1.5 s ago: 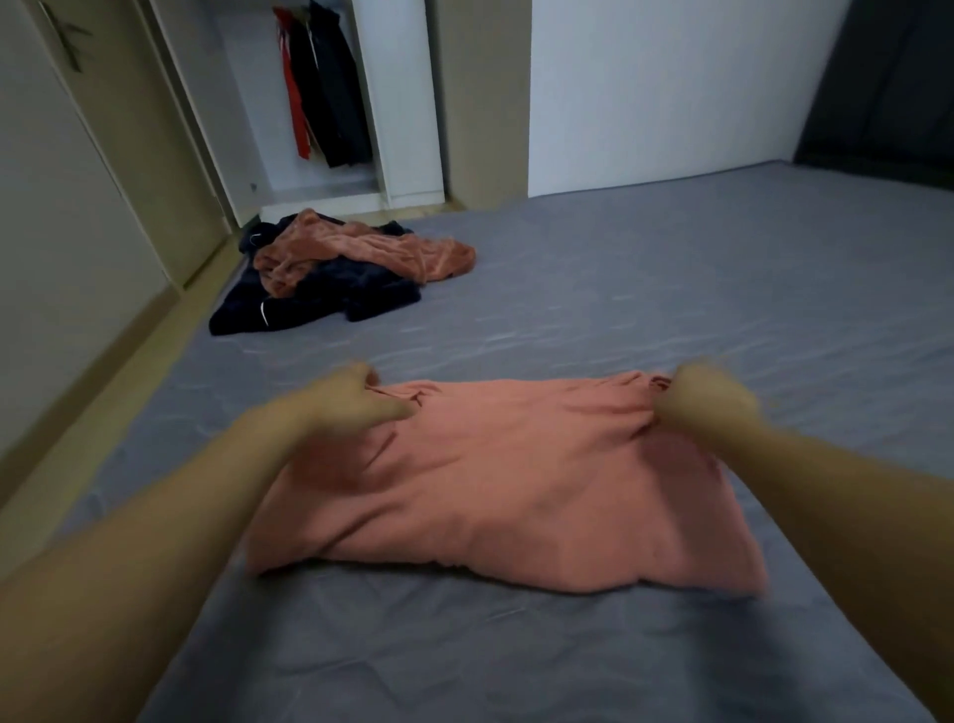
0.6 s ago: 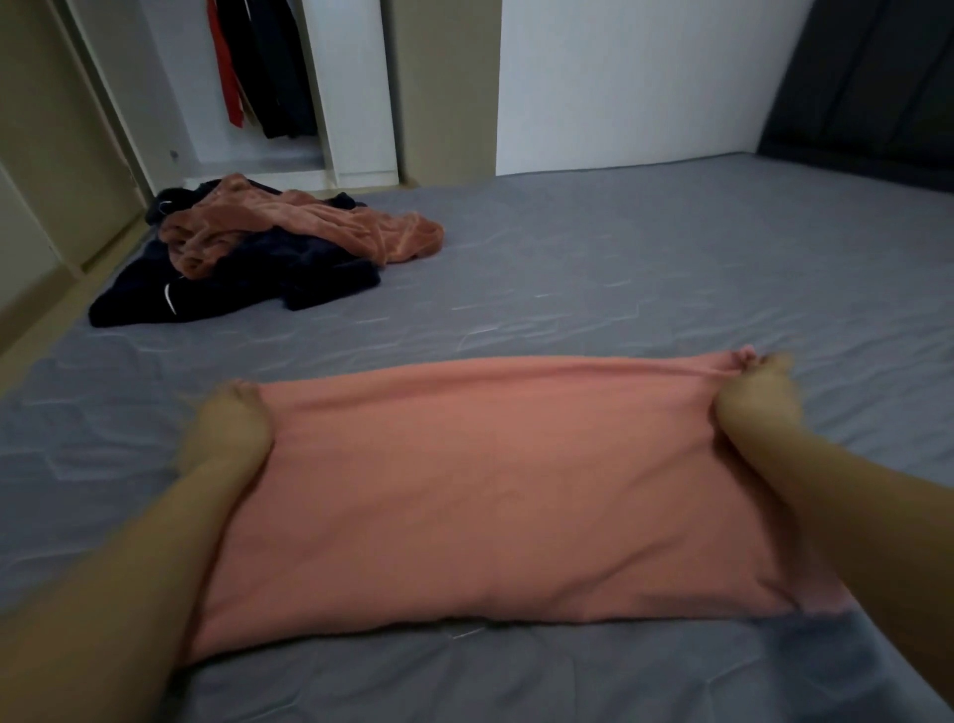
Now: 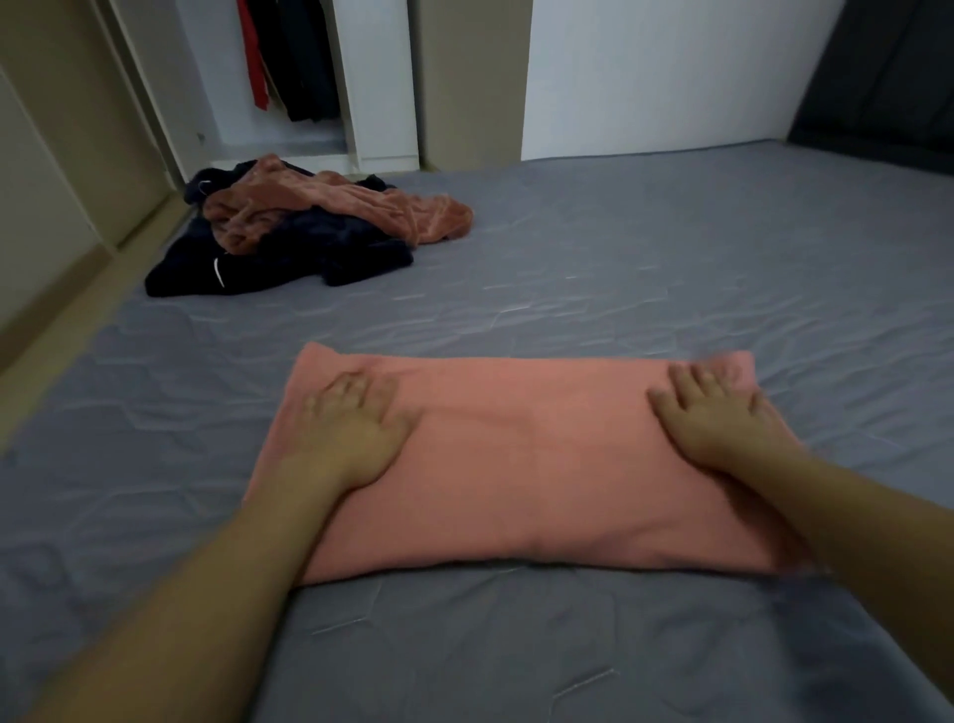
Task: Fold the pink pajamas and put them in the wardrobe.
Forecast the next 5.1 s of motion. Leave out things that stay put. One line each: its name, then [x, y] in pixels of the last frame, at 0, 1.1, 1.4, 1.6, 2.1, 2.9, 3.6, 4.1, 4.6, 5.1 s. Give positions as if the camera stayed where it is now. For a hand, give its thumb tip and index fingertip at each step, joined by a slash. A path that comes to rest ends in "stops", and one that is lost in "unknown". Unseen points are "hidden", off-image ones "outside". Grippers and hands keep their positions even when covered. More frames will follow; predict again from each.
pink pajamas: [529, 462] [532, 458] [534, 466] [540, 463] [527, 478] [581, 455] outside outside [695, 240] [539, 538]
left hand: [414, 407]/[390, 374] [388, 461]/[332, 417] [429, 522]/[366, 461] [606, 550]/[531, 468] [261, 540]/[207, 579] [294, 360]/[309, 370] unknown
right hand: [655, 393]/[677, 368] [634, 449]/[669, 400] [666, 517]/[674, 449] [662, 530]/[659, 460] [456, 415]/[461, 360] [392, 249]/[398, 253] unknown

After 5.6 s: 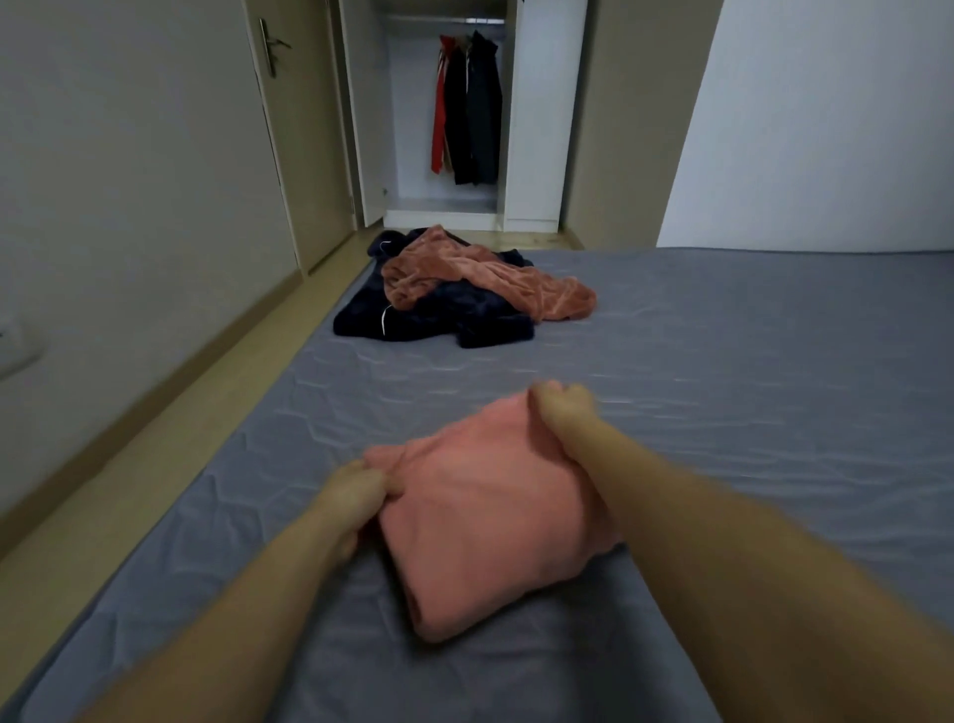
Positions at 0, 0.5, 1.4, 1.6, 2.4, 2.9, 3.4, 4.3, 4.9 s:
pink pajamas: [492, 510] [511, 543] [514, 548] [511, 526] [500, 503] [493, 505] [491, 498] outside hidden
left hand: [405, 494]/[412, 478] [536, 414]/[543, 410] [551, 474]/[516, 488] [516, 421]/[493, 448] [425, 420]/[392, 415] [411, 534]/[412, 512] [508, 544]/[479, 503] outside unknown
right hand: [540, 381]/[554, 400] [561, 450]/[572, 467] [581, 437]/[593, 450] [561, 385]/[576, 397] [547, 460]/[586, 462] [539, 479]/[581, 465] [549, 480]/[578, 487] outside unknown

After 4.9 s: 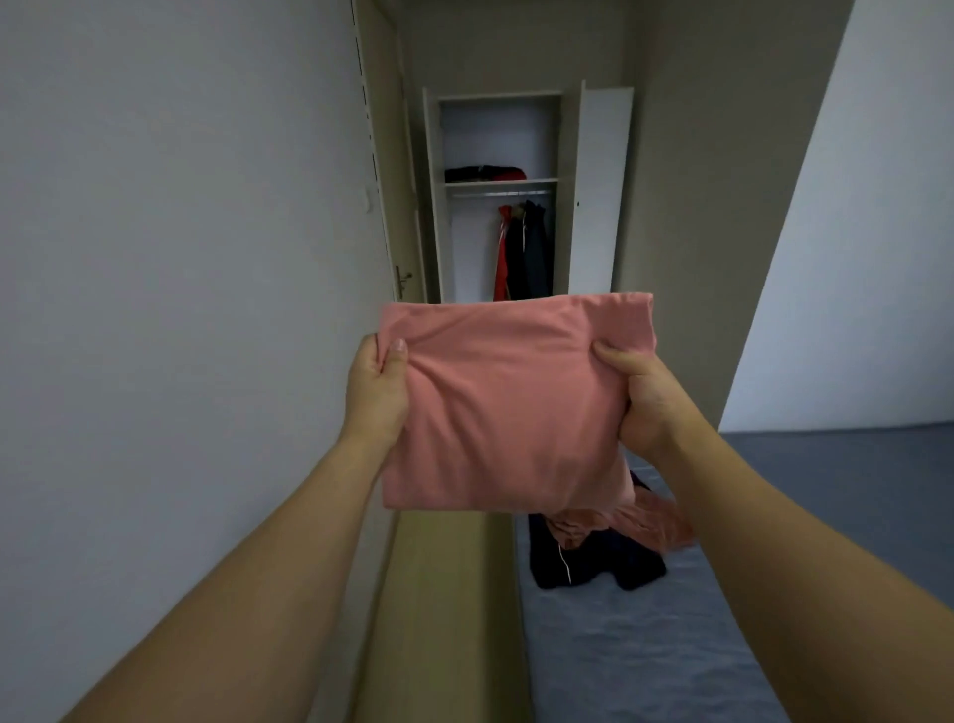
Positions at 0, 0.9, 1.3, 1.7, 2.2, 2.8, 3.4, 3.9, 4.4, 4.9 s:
pink pajamas: [510, 405] [451, 225] [455, 196] [476, 193] [488, 177] [503, 161] [504, 177] [506, 170] stops
left hand: [396, 336]/[408, 338] [409, 195]/[413, 198] [430, 173]/[431, 176] [457, 172]/[458, 174] [470, 163]/[470, 164] [485, 145]/[482, 146] [489, 171]/[487, 174] [506, 168]/[502, 171] [521, 167]/[522, 161] [550, 184]/[555, 176]
right hand: [587, 346]/[584, 338] [496, 196]/[501, 199] [497, 177]/[497, 183] [509, 175]/[508, 186] [511, 168]/[510, 166] [517, 142]/[519, 146] [517, 169]/[521, 172] [511, 170]/[513, 174] [533, 171]/[540, 165] [558, 189]/[568, 182]

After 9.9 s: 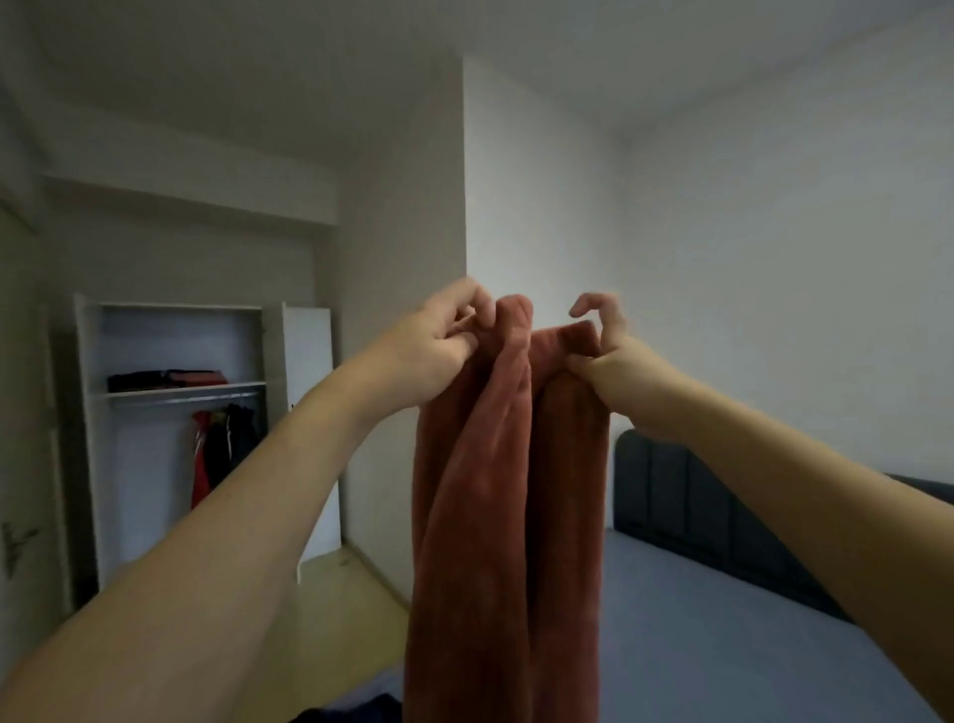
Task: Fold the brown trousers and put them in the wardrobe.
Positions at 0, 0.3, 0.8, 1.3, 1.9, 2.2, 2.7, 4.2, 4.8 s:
brown fleece trousers: [510, 552] [679, 642] outside outside outside outside outside outside outside
left hand: [474, 336]/[489, 335] [562, 313]/[553, 281] [721, 521]/[683, 500] [663, 492]/[665, 513] [713, 629]/[713, 624] outside outside outside outside
right hand: [577, 361]/[564, 324] [632, 323]/[616, 370] [893, 488]/[848, 492] [939, 568]/[939, 499] [780, 675]/[765, 641] outside outside outside outside

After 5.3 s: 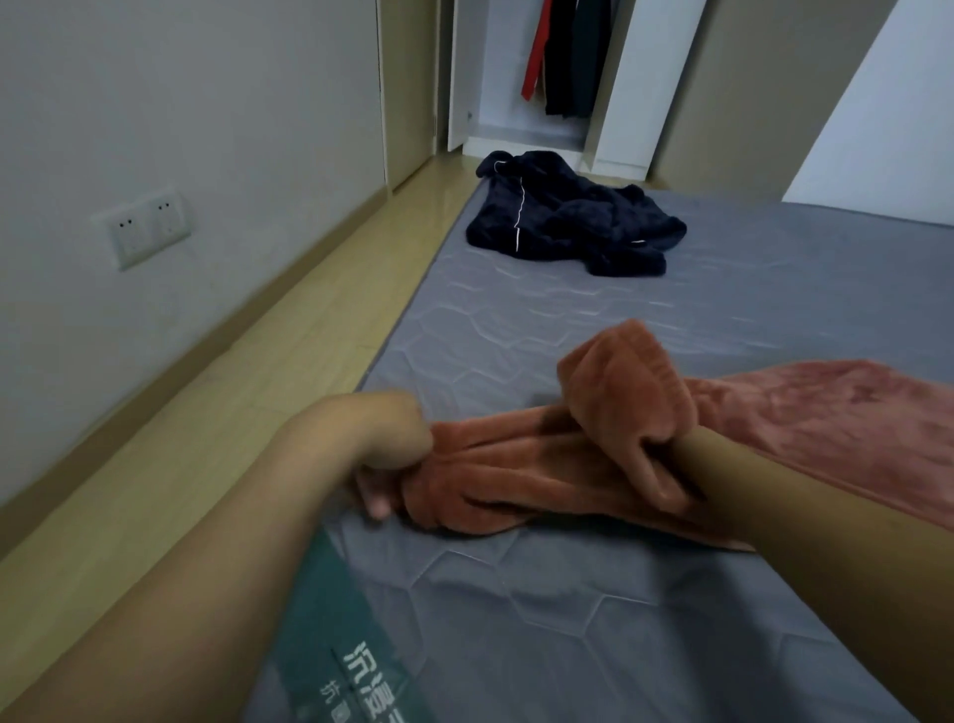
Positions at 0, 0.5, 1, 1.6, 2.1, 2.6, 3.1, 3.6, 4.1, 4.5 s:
brown fleece trousers: [745, 440] [793, 442] [773, 459] [816, 450] [820, 434] [830, 468] [854, 466] outside outside outside
left hand: [412, 440]/[407, 453] [503, 435]/[493, 450] [505, 361]/[459, 394] [468, 366]/[473, 363] [549, 439]/[562, 420] [464, 403]/[471, 399] [505, 374]/[506, 378] [903, 393]/[953, 377] outside outside
right hand: [569, 386]/[579, 392] [562, 376]/[572, 376] [606, 404]/[627, 363] [719, 534]/[724, 463] [822, 505]/[810, 481] [625, 542]/[618, 489] [571, 473]/[577, 460] outside outside outside

